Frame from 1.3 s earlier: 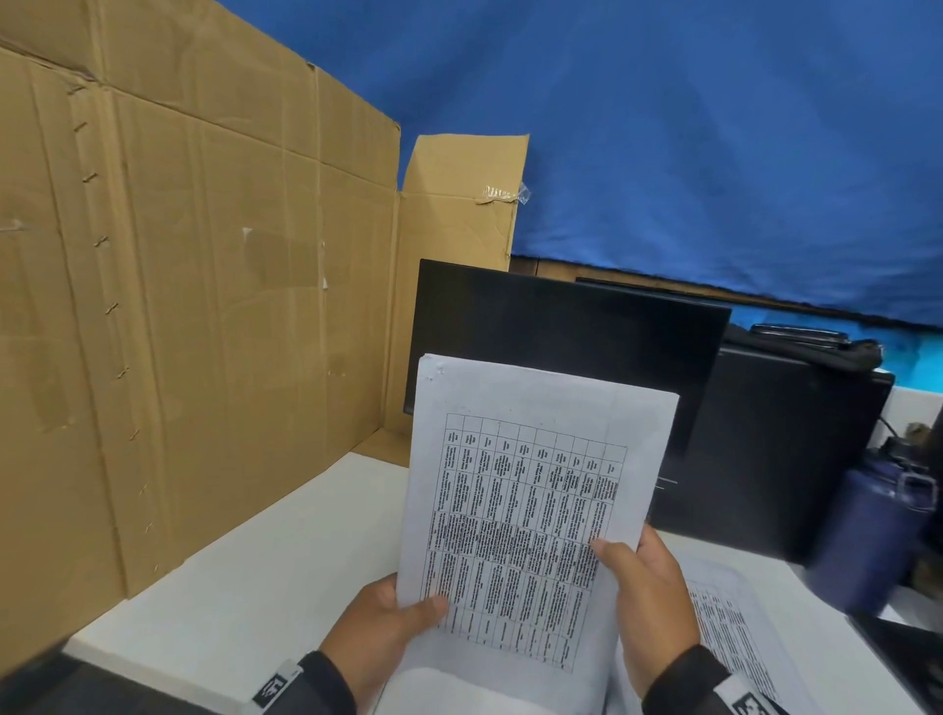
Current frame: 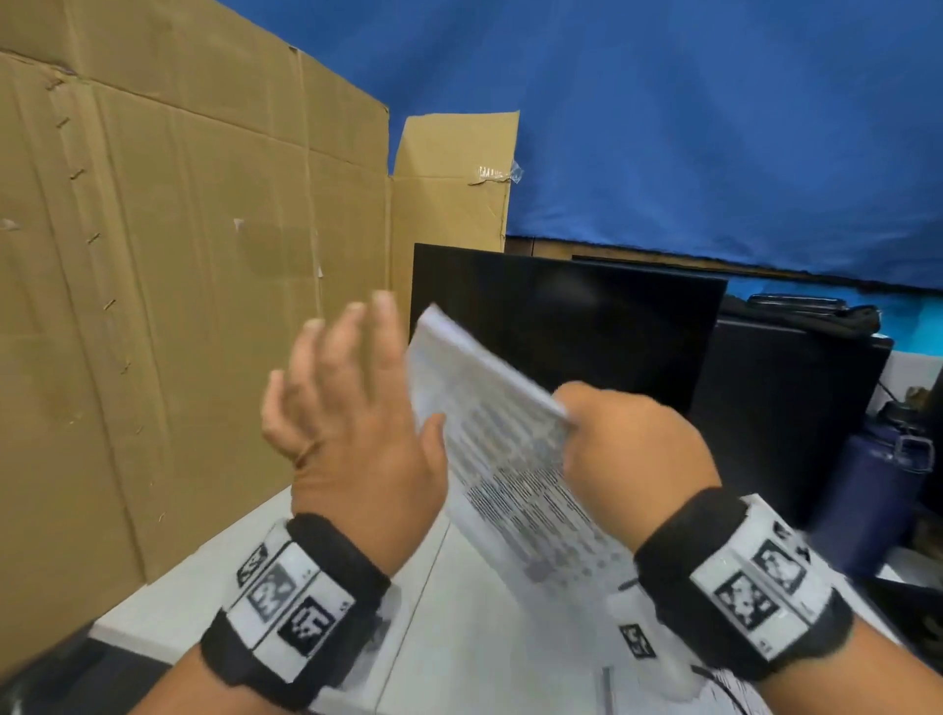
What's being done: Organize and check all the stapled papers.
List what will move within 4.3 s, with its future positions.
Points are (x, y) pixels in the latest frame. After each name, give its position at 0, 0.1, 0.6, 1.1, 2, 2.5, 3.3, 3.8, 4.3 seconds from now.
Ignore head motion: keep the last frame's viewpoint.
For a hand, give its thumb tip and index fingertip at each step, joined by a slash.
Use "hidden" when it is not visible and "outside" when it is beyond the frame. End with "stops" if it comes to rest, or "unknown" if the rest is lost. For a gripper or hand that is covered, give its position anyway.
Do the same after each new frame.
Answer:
set of printed papers: (523, 494) (509, 442) (513, 502) (510, 499) (577, 599) outside outside outside (619, 606)
left hand: (433, 425)/(378, 315) (429, 447)/(316, 361) (421, 537)/(432, 517) (409, 518)/(432, 514) (489, 560)/(485, 600) (598, 700)/outside outside outside (558, 603)/(565, 601)
right hand: (575, 433)/(570, 435) (596, 390)/(591, 413) (559, 513)/(554, 517) (557, 510)/(556, 523) outside outside outside outside (931, 693)/outside

